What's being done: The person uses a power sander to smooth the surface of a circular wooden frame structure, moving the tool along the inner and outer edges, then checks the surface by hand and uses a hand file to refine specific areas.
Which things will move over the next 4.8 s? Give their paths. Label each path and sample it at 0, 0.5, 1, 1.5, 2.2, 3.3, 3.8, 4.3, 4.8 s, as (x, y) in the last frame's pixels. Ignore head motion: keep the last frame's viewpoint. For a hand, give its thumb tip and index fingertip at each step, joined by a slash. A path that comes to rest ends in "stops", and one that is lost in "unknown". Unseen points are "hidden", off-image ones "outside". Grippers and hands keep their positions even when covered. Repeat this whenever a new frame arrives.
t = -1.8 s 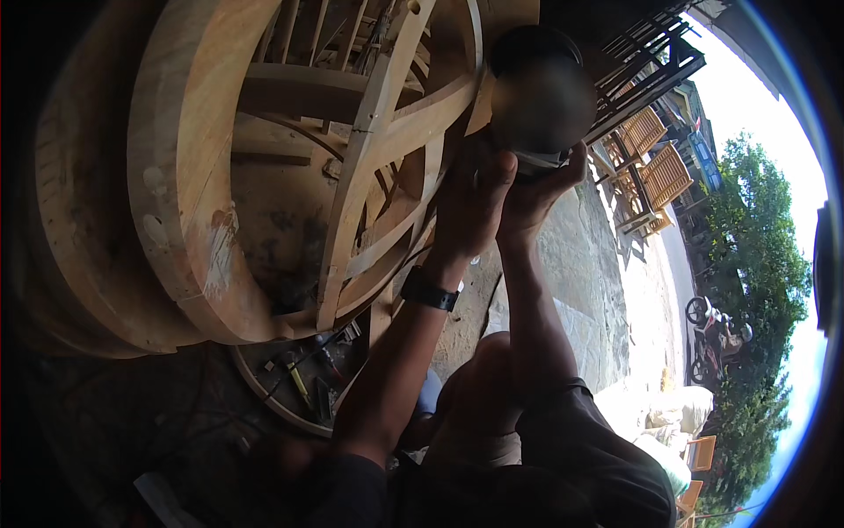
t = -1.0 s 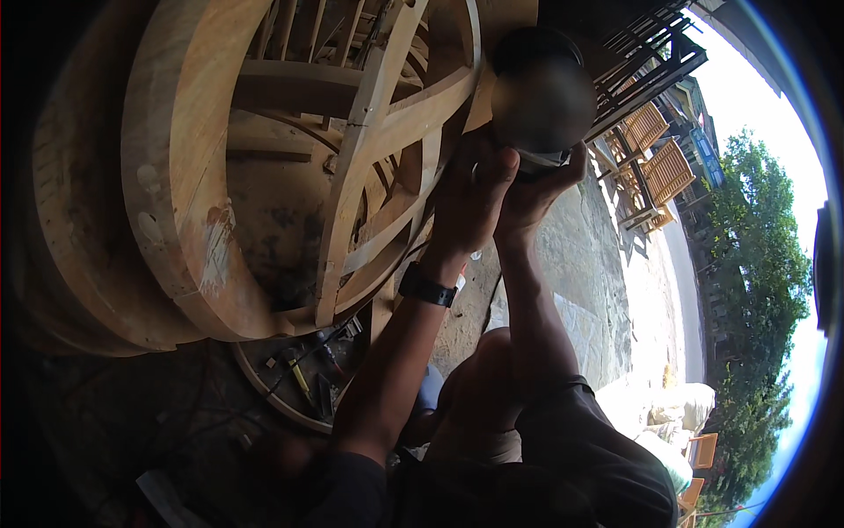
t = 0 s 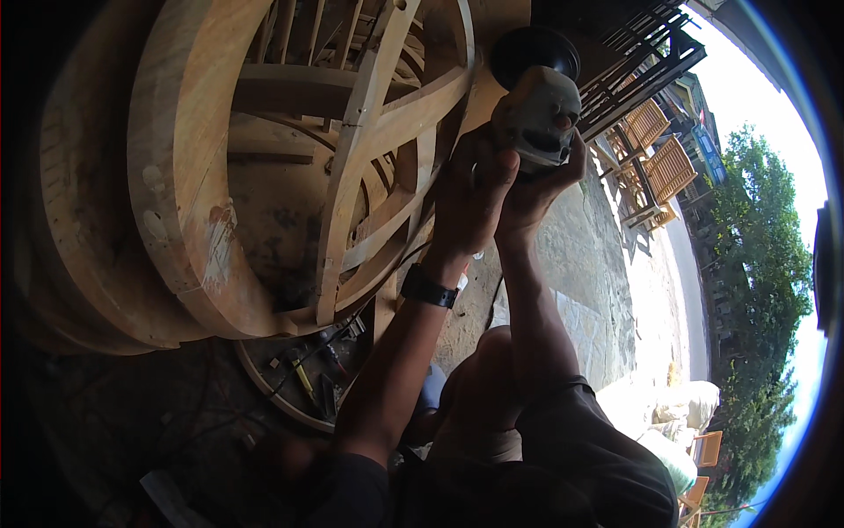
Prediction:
angle grinder with black sanding disc: (538, 120) (563, 142) (535, 203) (532, 167) (518, 151) (516, 144) (520, 166) (521, 159) (503, 228)
left hand: (515, 153)/(504, 136) (544, 182)/(525, 155) (205, 223)/(211, 164) (199, 263)/(162, 223) unknown
right hand: (485, 148)/(581, 135) (525, 168)/(593, 152) (555, 207)/(538, 162) (531, 207)/(539, 138) (549, 214)/(510, 139) (552, 204)/(506, 133) (548, 207)/(510, 155) (555, 203)/(510, 150) (523, 252)/(499, 204)

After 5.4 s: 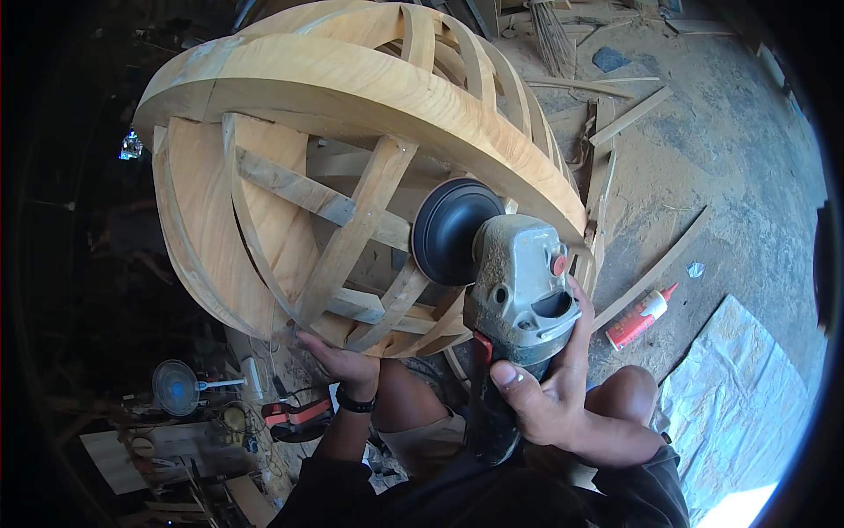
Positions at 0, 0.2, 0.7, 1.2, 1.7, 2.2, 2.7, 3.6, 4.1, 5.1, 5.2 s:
angle grinder with black sanding disc: (514, 327) (514, 323) (522, 322) (520, 325) (647, 354) (677, 337) (550, 334) (552, 321) (551, 319) (613, 368) (643, 361)
left hand: (296, 335)/(288, 308) (295, 337)/(287, 312) (294, 337)/(287, 305) (294, 334)/(290, 307) (317, 304)/(309, 272) (358, 321)/(374, 302) (358, 321)/(372, 310) (344, 347)/(337, 311) unknown
right hand: (498, 369)/(563, 268) (498, 367)/(563, 265) (506, 365)/(570, 264) (501, 367)/(563, 274) (668, 392)/(655, 297) (710, 337)/(687, 291) (556, 321)/(568, 289) (549, 327)/(574, 292) (549, 331)/(572, 291) (609, 387)/(625, 322) (657, 369)/(654, 310)

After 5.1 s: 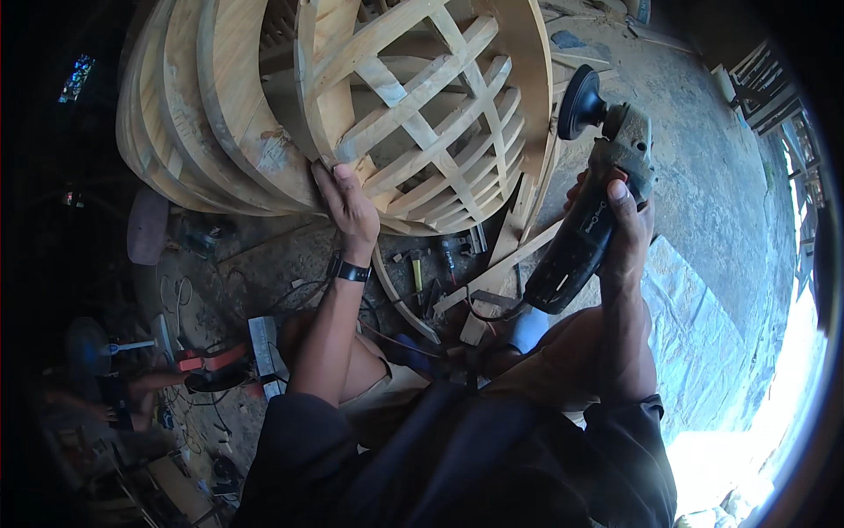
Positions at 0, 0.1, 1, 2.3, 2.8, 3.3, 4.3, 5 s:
angle grinder with black sanding disc: (607, 187) (628, 188) (672, 204) (664, 219) (575, 242) (442, 254) (403, 263) (387, 240)
left hand: (342, 168)/(319, 146) (364, 171)/(333, 150) (346, 151)/(336, 146) (438, 263)/(429, 247) (563, 333)/(539, 274) (417, 300)/(437, 262) (406, 294)/(414, 264) (384, 286)/(395, 246)
right hand: (616, 183)/(604, 161) (648, 173)/(626, 155) (705, 189)/(687, 168) (681, 201)/(669, 176) (579, 236)/(581, 211) (425, 282)/(473, 240) (394, 292)/(425, 251) (374, 279)/(422, 226)

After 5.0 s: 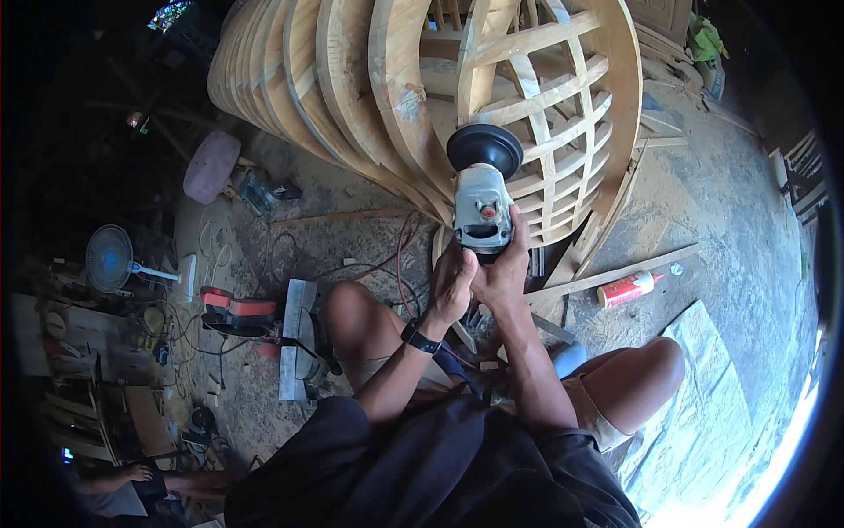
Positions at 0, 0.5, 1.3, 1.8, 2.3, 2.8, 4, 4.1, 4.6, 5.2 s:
angle grinder with black sanding disc: (483, 214) (555, 212) (548, 159) (573, 152) (577, 165) (596, 124) (590, 149) (592, 153) (590, 158) (575, 176)
left hand: (470, 252)/(483, 226) (353, 200)/(352, 179) outside outside outside outside outside outside outside outside
right hand: (457, 248)/(519, 208) (523, 232)/(593, 206) (518, 169)/(588, 147) (539, 162)/(602, 136) (540, 173)/(612, 146) (569, 135)/(623, 106) (564, 171)/(618, 129) (564, 173)/(618, 132) (564, 182)/(619, 138) (548, 208)/(603, 160)

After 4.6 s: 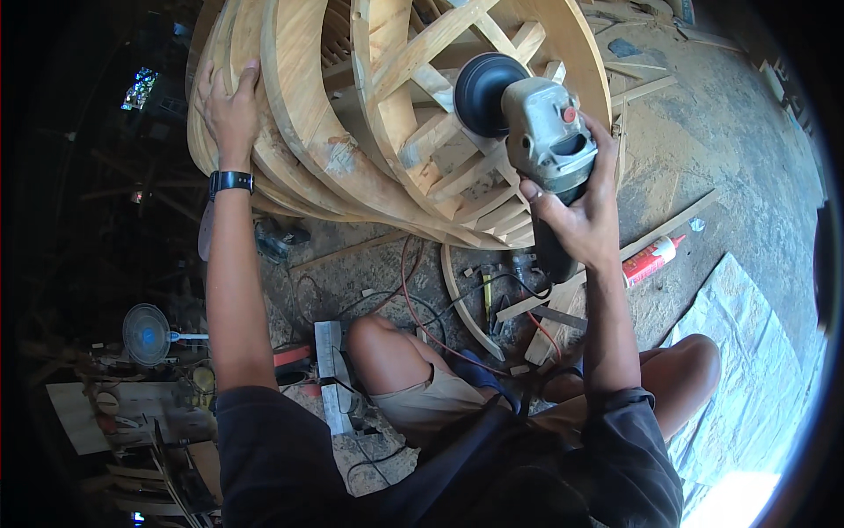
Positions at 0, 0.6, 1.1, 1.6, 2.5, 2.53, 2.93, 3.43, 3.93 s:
angle grinder with black sanding disc: (546, 153) (536, 178) (484, 227) (455, 257) (585, 179) (582, 181) (593, 155) (587, 136) (579, 115)
left hand: (250, 69)/(236, 62) (238, 72)/(231, 60) (243, 75)/(226, 63) (241, 70)/(222, 60) (228, 86)/(229, 69) (228, 87)/(228, 69) (227, 86)/(226, 71) (231, 85)/(228, 70) (236, 86)/(220, 72)
right hand: (521, 193)/(576, 117) (514, 224)/(565, 149) (485, 271)/(520, 194) (475, 299)/(482, 231) (566, 216)/(603, 158) (563, 219)/(601, 158) (579, 188)/(609, 134) (572, 172)/(606, 110) (564, 158)/(596, 91)

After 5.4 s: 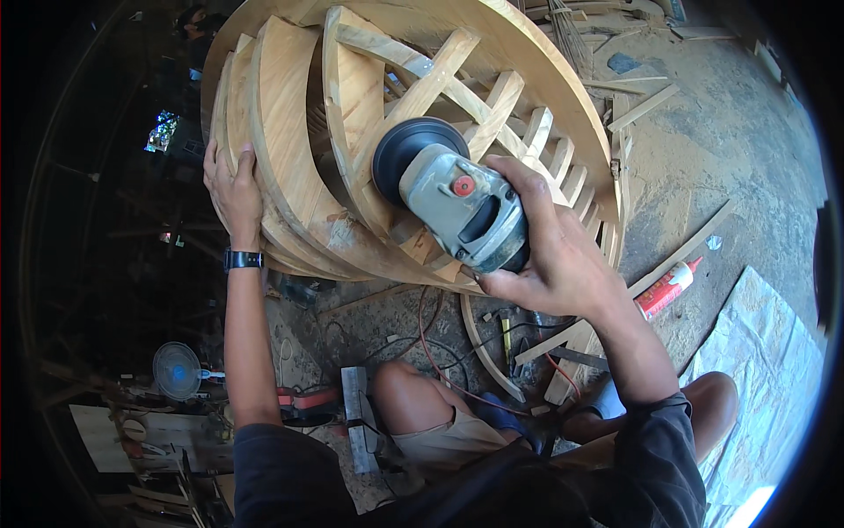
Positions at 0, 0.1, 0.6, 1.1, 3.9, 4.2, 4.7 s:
angle grinder with black sanding disc: (467, 214) (495, 177) (428, 279) (543, 307) (591, 323) (575, 322) (579, 328)
right hand: (496, 269)/(502, 156) (508, 243)/(529, 135) (462, 330)/(468, 224) (513, 338)/(576, 294) (595, 313)/(604, 299) (583, 308)/(592, 299) (591, 319)/(581, 311)

